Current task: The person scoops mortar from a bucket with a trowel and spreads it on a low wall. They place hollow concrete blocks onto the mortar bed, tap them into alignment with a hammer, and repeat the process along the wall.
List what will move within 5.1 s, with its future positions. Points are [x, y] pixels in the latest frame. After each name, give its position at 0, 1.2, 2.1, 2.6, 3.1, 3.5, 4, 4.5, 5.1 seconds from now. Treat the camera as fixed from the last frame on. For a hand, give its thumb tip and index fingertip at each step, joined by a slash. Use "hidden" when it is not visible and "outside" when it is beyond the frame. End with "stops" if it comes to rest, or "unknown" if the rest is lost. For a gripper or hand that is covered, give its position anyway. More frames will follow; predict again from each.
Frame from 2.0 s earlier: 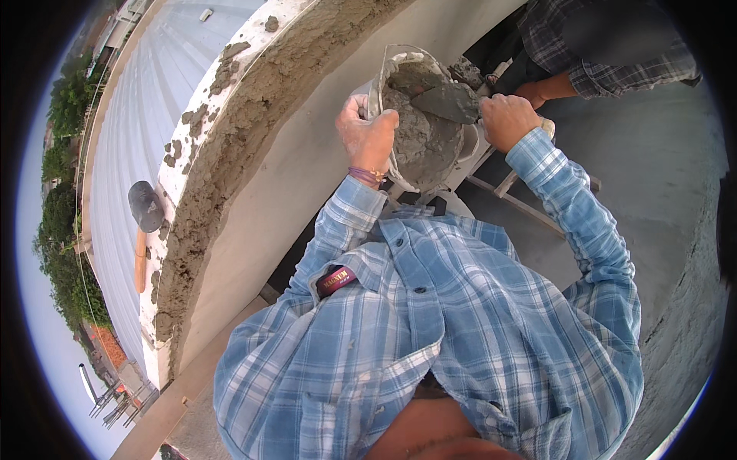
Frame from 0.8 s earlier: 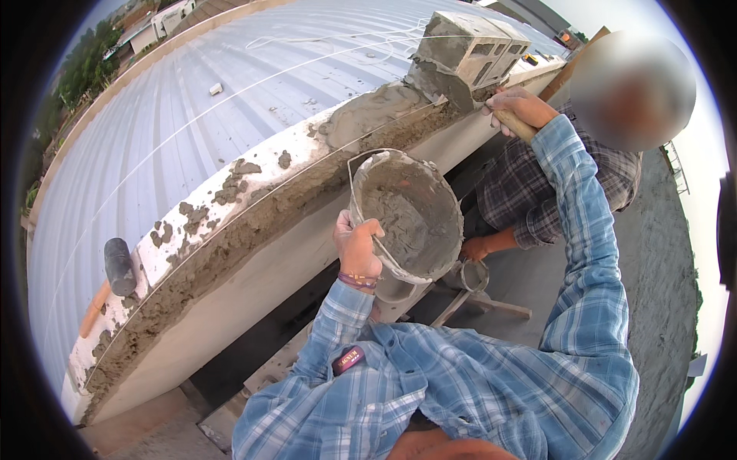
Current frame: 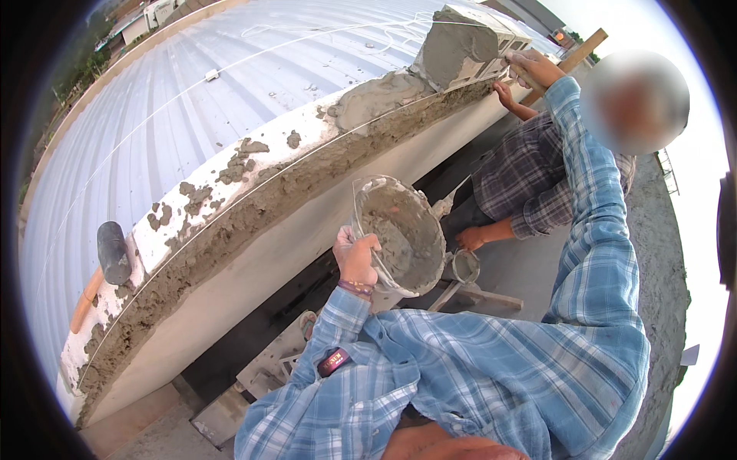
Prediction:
mortar-caked bucket: [398, 238] [401, 246] [374, 251] [371, 252] [387, 237] [383, 242] [365, 271] [343, 288] [334, 292]
wooden-handled trowel: [497, 55] [503, 75] [510, 82] [495, 91] [421, 234] [456, 179] [512, 92] [367, 313] [363, 326]
left hand: [377, 241]/[363, 233] [381, 249]/[367, 242] [360, 253]/[346, 248] [353, 253]/[338, 248] [366, 240]/[349, 235] [360, 250]/[343, 245] [345, 279]/[330, 275] [321, 296]/[314, 285] [325, 310]/[323, 310]
right hand: [512, 58]/[513, 70] [521, 80]/[522, 89] [525, 90]/[514, 99] [513, 99]/[513, 109] [435, 236]/[436, 233] [487, 184]/[487, 183] [528, 106]/[528, 116] [379, 322]/[373, 329] [365, 334]/[357, 337]

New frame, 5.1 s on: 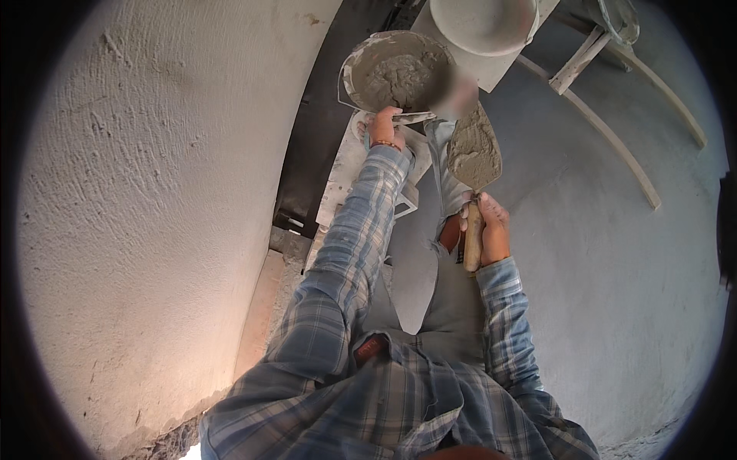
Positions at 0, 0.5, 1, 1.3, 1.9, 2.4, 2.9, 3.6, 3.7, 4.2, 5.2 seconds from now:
mortar-caked bucket: [398, 76] [390, 120] [399, 83] [433, 36] [438, 40] [435, 30] stops
wooden-handled trowel: [474, 172] [560, 87] [582, 56] [577, 64] [580, 62] [489, 47] [485, 49] [464, 40] [464, 40] [454, 48] [446, 47]
round white plastic basin: [484, 18] [484, 18] [512, 15] [529, 20] outside stops
hollow concrete vent block: [410, 178] [410, 178] [410, 178] [410, 178] hidden hidden [377, 181] [389, 185] [390, 183] [378, 192] [363, 173]
left hand: [393, 113]/[390, 112] [378, 158]/[371, 149] [385, 125]/[375, 115] [411, 75]/[406, 70] [457, 71]/[457, 74] [375, 123]/[381, 131] [395, 182]/[387, 196] [376, 193]/[366, 192] [376, 191]/[367, 190] [366, 210]/[358, 217] [362, 183]/[359, 183]
right hand: [481, 195]/[463, 199] [524, 85]/[533, 88] [546, 36]/[550, 42] [554, 49]/[557, 56] [555, 51]/[562, 57] [482, 67]/[492, 68] [482, 74]/[492, 74] [458, 69]/[473, 65] [460, 69]/[474, 64] [446, 74]/[462, 69] [443, 79]/[455, 76]

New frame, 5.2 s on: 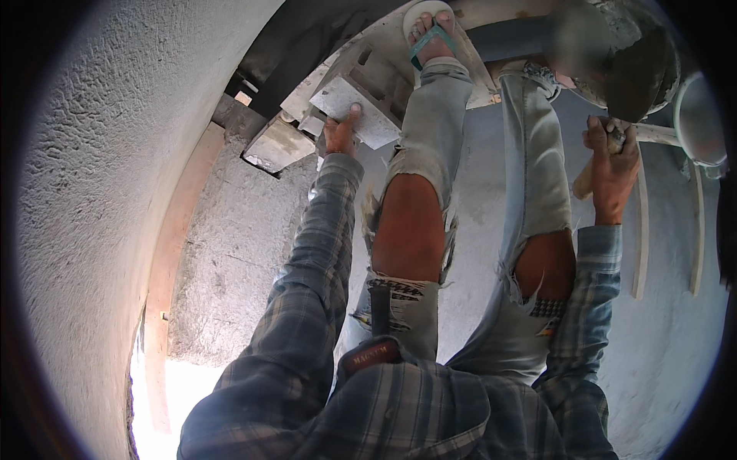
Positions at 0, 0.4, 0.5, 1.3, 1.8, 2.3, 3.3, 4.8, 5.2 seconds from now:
wooden-handled trowel: [628, 101] [615, 89] [593, 81] [568, 140] [432, 114] [391, 99] [625, 71] [605, 126] [610, 141]
hollow concrete vent block: [364, 94] [378, 80] [382, 78] [421, 156] [427, 268] [408, 250] [395, 79] [544, 88] [565, 101]
left hand: [355, 106]/[347, 99] [391, 105]/[363, 87] [396, 127]/[380, 103] [445, 263]/[452, 239] [463, 401]/[474, 376] [362, 344]/[408, 326] [428, 185]/[405, 129] [579, 166]/[565, 93] [599, 181]/[593, 106]
right hand: [592, 119]/[598, 123] [582, 113]/[587, 113] [564, 98]/[564, 89] [552, 179]/[541, 145] [454, 177]/[441, 135] [414, 152]/[404, 124] [607, 85]/[608, 85] [592, 187]/[614, 162] [594, 199]/[613, 179]

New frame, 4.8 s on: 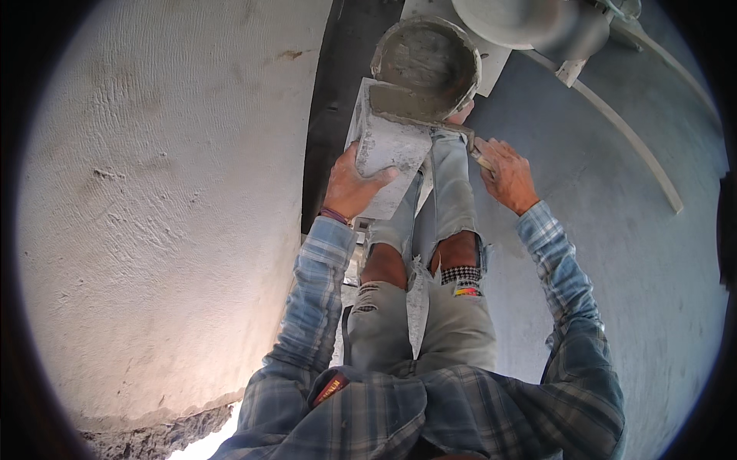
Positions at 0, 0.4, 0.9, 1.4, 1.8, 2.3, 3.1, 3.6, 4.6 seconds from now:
wooden-handled trowel: [443, 124] [448, 130] [454, 74] [429, 81] [431, 104] [433, 104] [443, 68] [430, 98] [443, 172]
hollow concrete vent block: [388, 147] [392, 145] [372, 151] [367, 155] [381, 144] [386, 145] [372, 151] [374, 148] [392, 141]
left hand: [394, 174]/[373, 149] [401, 170]/[379, 142] [385, 182]/[363, 157] [380, 187]/[361, 165] [387, 186]/[371, 158] [393, 179]/[374, 149] [377, 195]/[358, 169] [379, 195]/[362, 166] [391, 174]/[376, 144]
right hand: [482, 164]/[477, 134] [483, 170]/[478, 145] [436, 94]/[451, 89] [428, 114]/[426, 105] [467, 141]/[462, 118] [469, 145]/[466, 124] [431, 94]/[443, 90] [451, 140]/[450, 115] [472, 203]/[475, 180]

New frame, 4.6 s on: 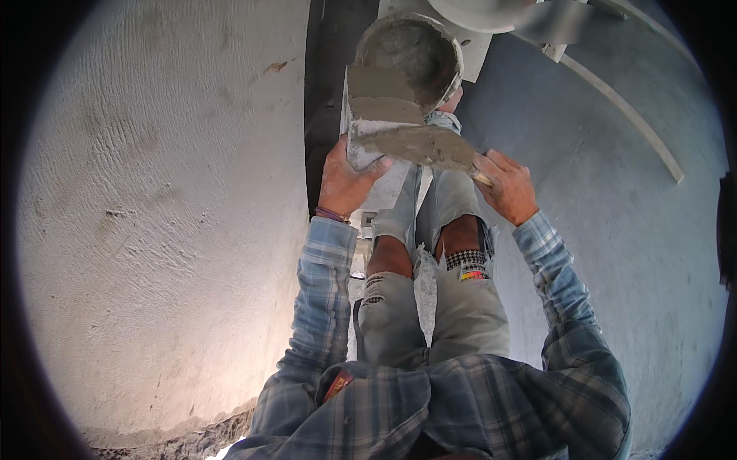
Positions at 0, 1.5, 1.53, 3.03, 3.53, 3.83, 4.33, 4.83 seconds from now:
wooden-handled trowel: [438, 149] [410, 71] [404, 74] [459, 195] [464, 98] stops
hollow concrete vent block: [382, 129] [373, 156] [372, 158] [404, 149] [381, 191] [362, 242] [416, 445] hidden
left hand: [386, 161]/[368, 134] [376, 199]/[360, 172] [375, 199]/[360, 173] [401, 182]/[389, 153] [372, 225]/[353, 189] [383, 341]/[353, 277] outside unknown
right hand: [475, 177]/[473, 153] [395, 97]/[408, 92] [391, 97]/[402, 92] [480, 220]/[485, 200] [451, 120]/[464, 109] [429, 154]/[396, 153] [483, 366]/[421, 328] unknown

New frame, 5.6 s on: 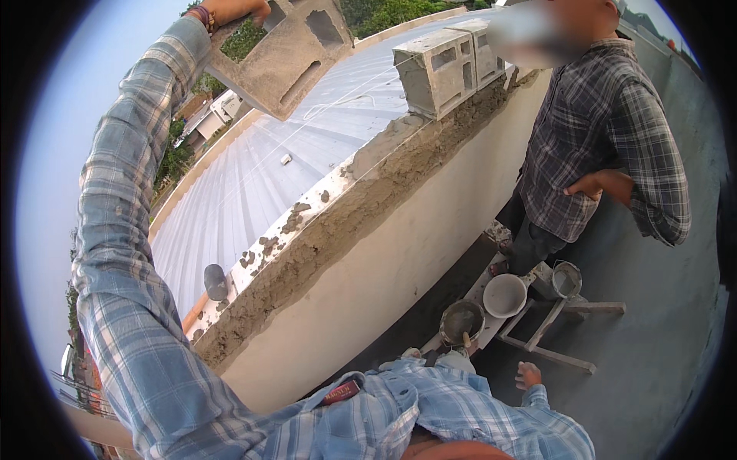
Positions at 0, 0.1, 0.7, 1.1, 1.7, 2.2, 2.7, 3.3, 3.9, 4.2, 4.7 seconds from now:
hollow concrete vent block: [282, 52] [277, 71] [351, 99] [374, 104] [376, 110] [380, 111] [379, 110] [375, 113] [375, 115] [376, 116] [375, 110]
left hand: [263, 15]/outside [249, 40]/[249, 11] [337, 63]/[322, 33] [362, 76]/[358, 45] [365, 82]/[363, 52] [383, 82]/[365, 56] [387, 88]/[368, 54] [386, 80]/[364, 55] [385, 76]/[369, 62] [383, 72]/[369, 58] [373, 46]/[362, 34]
right hand: [520, 362]/[522, 363] [517, 405]/[518, 410] [507, 400]/[506, 401] [505, 411]/[504, 413] [505, 413]/[503, 415] [501, 411]/[500, 412] [498, 403]/[497, 403] [498, 381]/[499, 381] [414, 211]/[412, 208] [388, 168]/[384, 166] [383, 168]/[382, 164]

